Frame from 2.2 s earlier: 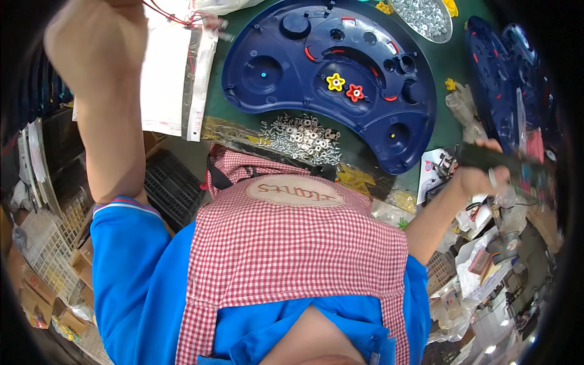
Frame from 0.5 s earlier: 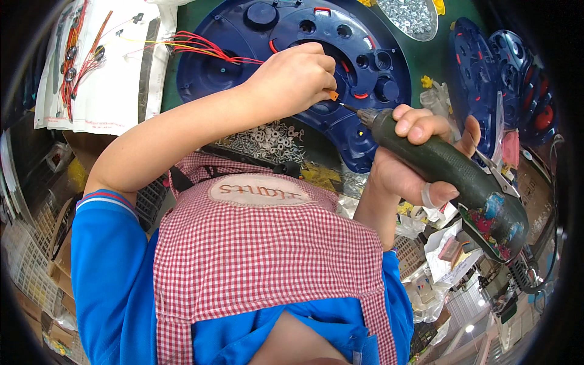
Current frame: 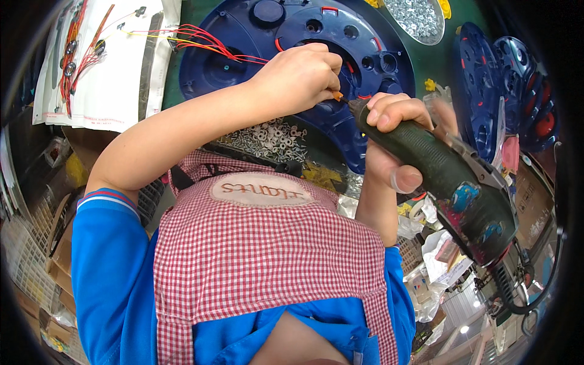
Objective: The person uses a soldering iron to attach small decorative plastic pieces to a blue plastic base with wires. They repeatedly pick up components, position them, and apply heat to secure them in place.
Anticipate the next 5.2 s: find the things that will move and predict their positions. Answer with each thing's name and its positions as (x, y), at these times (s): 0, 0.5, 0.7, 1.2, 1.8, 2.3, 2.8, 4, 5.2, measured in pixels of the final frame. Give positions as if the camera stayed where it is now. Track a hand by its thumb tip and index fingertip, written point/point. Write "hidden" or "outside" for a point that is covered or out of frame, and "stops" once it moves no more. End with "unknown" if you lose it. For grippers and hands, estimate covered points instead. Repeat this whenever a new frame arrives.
dark green electric screwdriver: (436, 173) (405, 202) (417, 208) (426, 211) (428, 213) (432, 200) (436, 150) (409, 103) (384, 88)
wire harness with orange circuit board: (268, 63) (294, 73) (294, 73) (294, 73) (294, 73) (294, 73) (311, 79) (302, 80) (255, 62)
left hand: (331, 97)/(334, 86) (296, 135)/(305, 121) (299, 155)/(304, 143) (301, 147)/(304, 139) (298, 141)/(301, 134) (299, 118)/(301, 110) (293, 79)/(292, 75) (294, 74)/(295, 68) (242, 83)/(235, 74)
right hand: (416, 205)/(447, 91) (398, 249)/(419, 136) (429, 271)/(458, 155) (436, 277)/(474, 162) (440, 281)/(487, 162) (446, 271)/(493, 154) (430, 201)/(450, 67) (385, 151)/(375, 11) (463, 215)/outside

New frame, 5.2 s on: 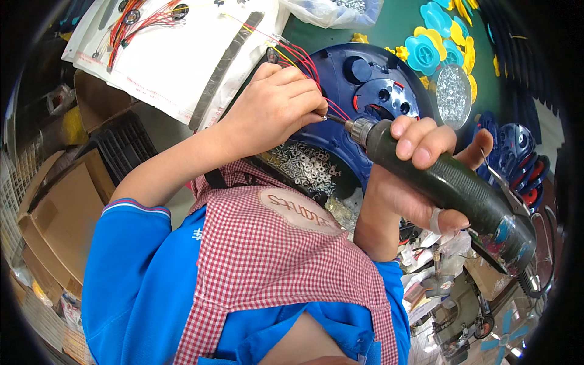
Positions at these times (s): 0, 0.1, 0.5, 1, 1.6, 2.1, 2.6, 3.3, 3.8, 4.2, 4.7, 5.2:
dark green electric screwdriver: (440, 182) (441, 184) (440, 183) (440, 183) (444, 176) (407, 147) (414, 129) (432, 167) (425, 172) (409, 151) (409, 141) (454, 197)
left hand: (316, 119)/(316, 110) (314, 118)/(313, 110) (313, 118)/(312, 109) (313, 119)/(311, 111) (305, 117)/(308, 108) (294, 122)/(309, 83) (295, 119)/(306, 83) (296, 122)/(300, 109) (305, 126)/(303, 108) (299, 122)/(307, 88) (300, 120)/(305, 89) outside
right hand: (459, 254)/(496, 133) (457, 256)/(495, 135) (453, 258)/(495, 134) (457, 258)/(499, 135) (468, 249)/(502, 125) (403, 203)/(421, 75) (417, 181)/(429, 61) (453, 242)/(475, 100) (438, 246)/(461, 98) (399, 206)/(416, 71) (392, 167)/(399, 46) (453, 246)/(482, 141)

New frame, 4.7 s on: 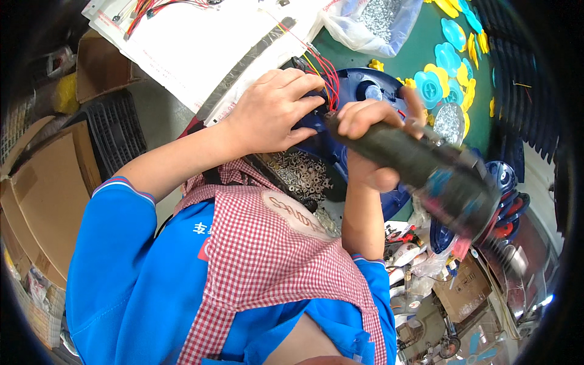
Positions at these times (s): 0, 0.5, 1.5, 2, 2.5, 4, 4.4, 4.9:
dark green electric screwdriver: (415, 167) (442, 219) (431, 243) (434, 239) (435, 240) (400, 266) (417, 261) (424, 258)
wire harness with orange circuit board: (332, 102) (332, 102) (332, 102) (332, 102) (332, 102) (359, 144) (388, 128) (384, 132)
left hand: (308, 129)/(319, 101) (385, 19)/(379, 11) (332, 160)/(344, 149) (334, 162)/(342, 155) (330, 165)/(351, 158) (343, 121)/(353, 117) (396, 168)/(402, 168) (398, 162)/(408, 157)
right hand: (400, 187)/(420, 84) (438, 261)/(472, 175) (424, 294)/(475, 206) (426, 292)/(475, 209) (425, 290)/(473, 202) (386, 281)/(420, 240) (404, 283)/(442, 224) (406, 277)/(439, 219)

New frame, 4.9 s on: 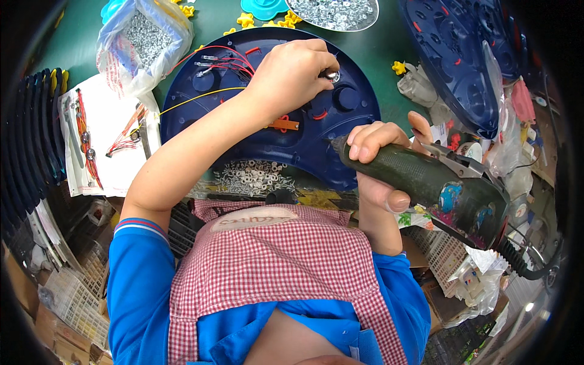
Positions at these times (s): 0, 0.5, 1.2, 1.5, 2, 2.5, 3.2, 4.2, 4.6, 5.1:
dark green electric screwdriver: (424, 181) (452, 151) (466, 40) (466, 116) (457, 125) (455, 122) (451, 121) (440, 113) (453, 116) (433, 132)
wire harness with orange circuit board: (255, 87) (247, 104) (262, 134) stops
dark blue crescent-shaped plastic base: (278, 105) (270, 114) (272, 121) stops
left hand: (330, 82)/(333, 67) (324, 84)/(326, 66) (348, 27)/(344, 19) (325, 77)/(334, 65) (325, 93)/(337, 74) (322, 90)/(335, 71) (316, 90)/(334, 76) (329, 94)/(331, 87) (328, 105)/(332, 87) (323, 111)/(331, 92)
right hand: (404, 231)/(412, 101) (464, 202)/(460, 72) (486, 58)/outside (500, 194)/(498, 58) (475, 198)/(473, 51) (475, 187)/(471, 52) (475, 186)/(469, 53) (441, 136)/(434, 47) (494, 179)/(479, 43) (464, 218)/(455, 52)

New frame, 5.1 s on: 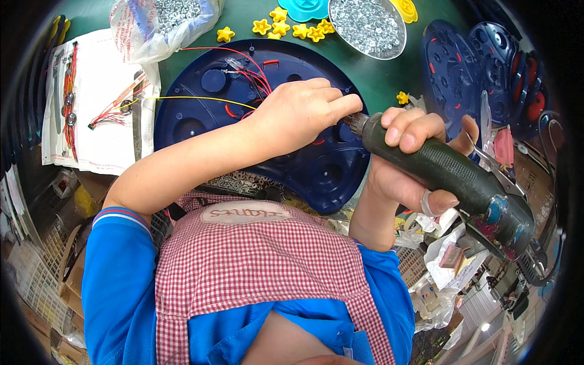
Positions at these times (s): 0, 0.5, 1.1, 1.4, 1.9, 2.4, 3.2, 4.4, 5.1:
dark green electric screwdriver: (443, 173) (442, 174) (439, 177) (440, 175) (442, 150) (456, 177) (444, 187) stops
wire harness with orange circuit board: (258, 96) (258, 96) (258, 96) (258, 96) (258, 96) (258, 96) (289, 119) (280, 118) (286, 121)
left hand: (331, 124)/(346, 109) (338, 114)/(352, 102) (332, 108)/(345, 98) (327, 114)/(342, 96) (310, 121)/(310, 100) (270, 90)/(288, 74) (289, 126)/(298, 115) (259, 97)/(256, 92) (255, 101)/(257, 74)
right hand: (451, 241)/(472, 114) (449, 242)/(469, 114) (445, 245)/(472, 115) (449, 238)/(473, 116) (443, 176)/(450, 77) (475, 220)/(498, 136) (279, 114)/(288, 82) (287, 96)/(273, 85) (308, 81)/(295, 68)

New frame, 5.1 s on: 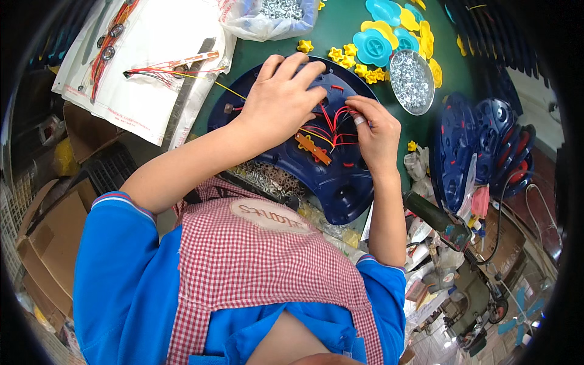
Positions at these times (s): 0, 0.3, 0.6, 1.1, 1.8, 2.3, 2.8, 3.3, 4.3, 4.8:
wire harness with orange circuit board: (327, 139) (327, 139) (327, 139) (327, 139) (325, 140) (324, 142) (322, 138) (291, 103) (294, 104) (297, 104)
left hand: (306, 113)/(320, 91) (311, 105)/(315, 101) (313, 107)/(316, 101) (314, 108)/(317, 104) (306, 109)/(314, 101) (307, 108)/(314, 101) (286, 141)/(282, 125) (218, 79)/(222, 64) (255, 80)/(258, 74) (270, 79)/(271, 77)
right hand: (354, 112)/(350, 99) (360, 115)/(356, 103) (353, 114)/(354, 106) (357, 119)/(359, 110) (362, 136)/(366, 129) (360, 138)/(364, 125) (397, 133)/(402, 128) (293, 81)/(290, 75) (300, 85)/(305, 81) (306, 87)/(307, 80)

